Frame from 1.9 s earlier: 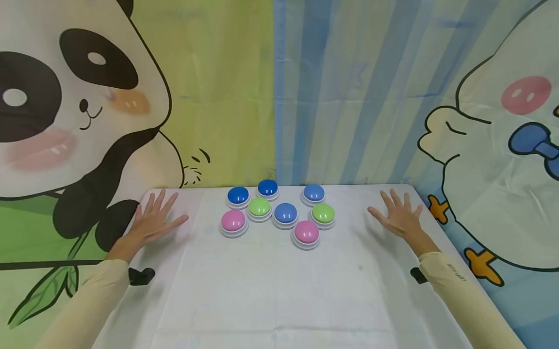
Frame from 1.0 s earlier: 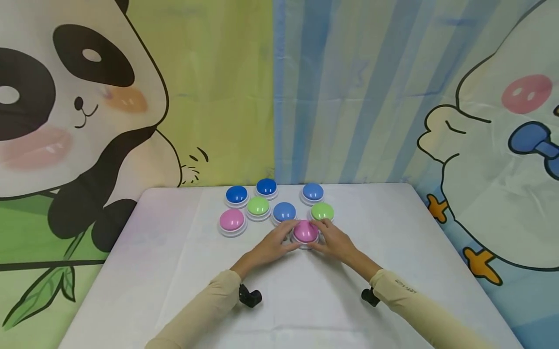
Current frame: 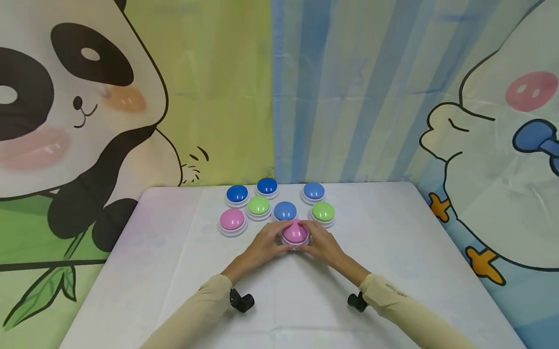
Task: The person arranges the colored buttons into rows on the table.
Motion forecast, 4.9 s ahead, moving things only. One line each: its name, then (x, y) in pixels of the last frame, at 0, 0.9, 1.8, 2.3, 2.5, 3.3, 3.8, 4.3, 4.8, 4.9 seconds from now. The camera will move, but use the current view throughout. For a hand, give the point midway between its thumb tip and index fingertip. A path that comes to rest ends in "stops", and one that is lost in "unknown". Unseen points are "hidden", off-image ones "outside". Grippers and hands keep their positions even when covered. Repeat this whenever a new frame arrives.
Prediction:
pink dome button: (295, 234) (237, 242) (223, 250) (224, 249) stops
pink dome button: (232, 220) (232, 220) (232, 220) (232, 220) (232, 220) (232, 220) (231, 221) (230, 213) (253, 216) (257, 216)
left hand: (292, 235) (232, 245) (221, 251) (222, 251) (221, 250) (215, 218) (228, 220) (227, 214) (250, 217) (254, 216)
right hand: (295, 236) (235, 245) (222, 252) (224, 253) (224, 254) (232, 223) (229, 222) (229, 215) (251, 218) (256, 218)

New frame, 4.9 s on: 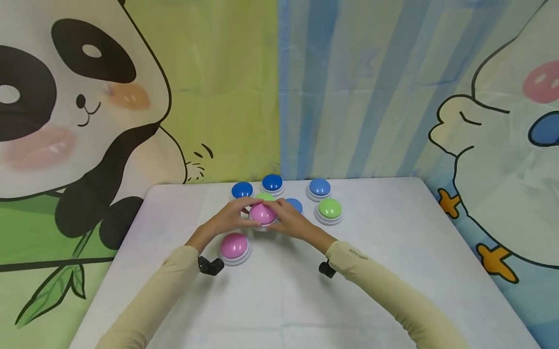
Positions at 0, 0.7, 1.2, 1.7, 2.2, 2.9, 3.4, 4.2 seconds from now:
pink dome button: (263, 214) (277, 214) (281, 218) (285, 238) (285, 244) (284, 247) stops
left hand: (259, 214) (273, 214) (278, 218) (283, 239) (283, 246) (283, 248) stops
right hand: (261, 216) (275, 216) (280, 221) (283, 242) (284, 249) (283, 250) (285, 252) (286, 256)

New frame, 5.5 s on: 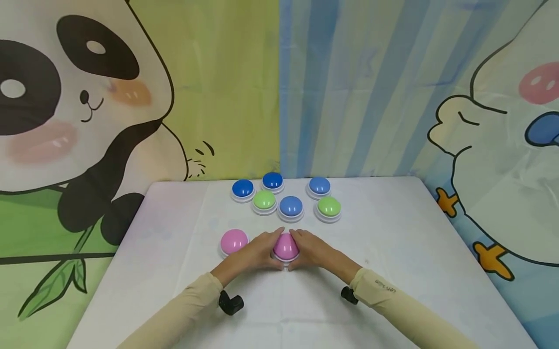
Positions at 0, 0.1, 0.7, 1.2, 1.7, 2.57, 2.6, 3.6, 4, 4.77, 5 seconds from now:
green dome button: (264, 201) (264, 201) (264, 201) (263, 201) (263, 201) (266, 196) (266, 197) (283, 209) (294, 223) (331, 232) (335, 233)
left hand: (282, 248) (284, 248) (258, 205) (260, 203) (261, 203) (261, 198) (261, 199) (278, 214) (289, 229) (327, 239) (331, 239)
right hand: (285, 252) (286, 250) (272, 210) (261, 202) (261, 202) (265, 198) (266, 199) (284, 213) (296, 229) (333, 237) (337, 239)

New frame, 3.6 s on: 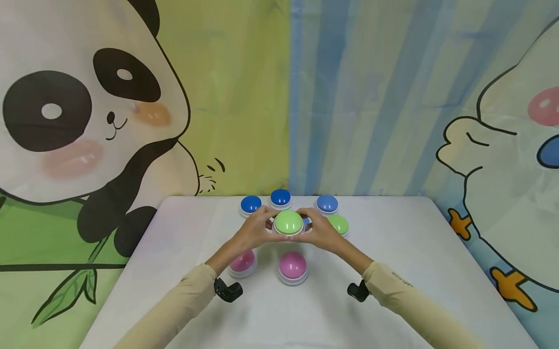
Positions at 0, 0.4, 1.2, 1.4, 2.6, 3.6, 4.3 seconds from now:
green dome button: (288, 223) (299, 238) (336, 248) (340, 249) (344, 265) stops
left hand: (284, 228) (294, 244) (332, 255) (337, 255) (340, 272) stops
right hand: (289, 227) (301, 243) (338, 253) (342, 255) (347, 271) stops

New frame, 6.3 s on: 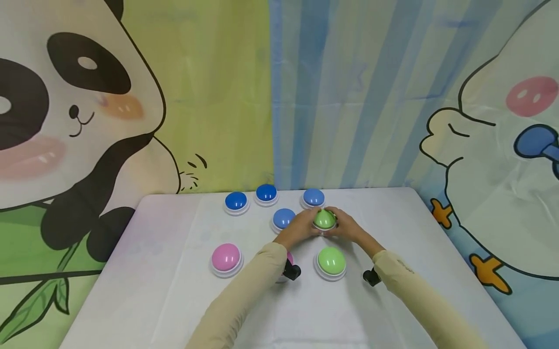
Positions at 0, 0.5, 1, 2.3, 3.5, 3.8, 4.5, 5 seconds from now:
green dome button: (324, 220) (328, 221) (329, 229) (372, 246) (381, 261) stops
left hand: (320, 222) (324, 222) (324, 231) (368, 250) (379, 265) (379, 263) (362, 244) (316, 200)
right hand: (324, 221) (328, 221) (331, 230) (373, 248) (381, 264) (381, 264) (375, 246) (339, 210)

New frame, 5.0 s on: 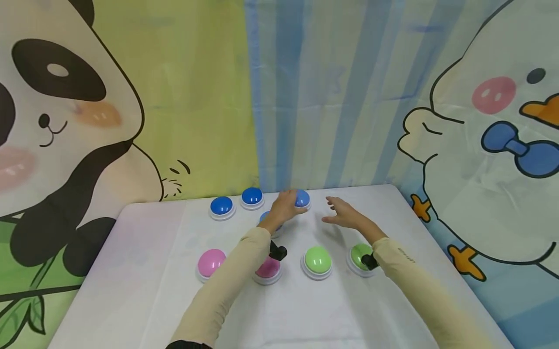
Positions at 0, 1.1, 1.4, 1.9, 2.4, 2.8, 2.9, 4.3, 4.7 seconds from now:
light blue dome button: (301, 199) (300, 199) (300, 199) (297, 192) (293, 188) (290, 203) (289, 209) (222, 247) (209, 279)
left hand: (301, 200) (296, 202) (297, 203) (294, 195) (288, 191) (285, 205) (283, 212) (215, 253) (201, 286)
right hand: (323, 209) (302, 203) (302, 202) (300, 195) (295, 192) (292, 206) (290, 213) (224, 256) (210, 285)

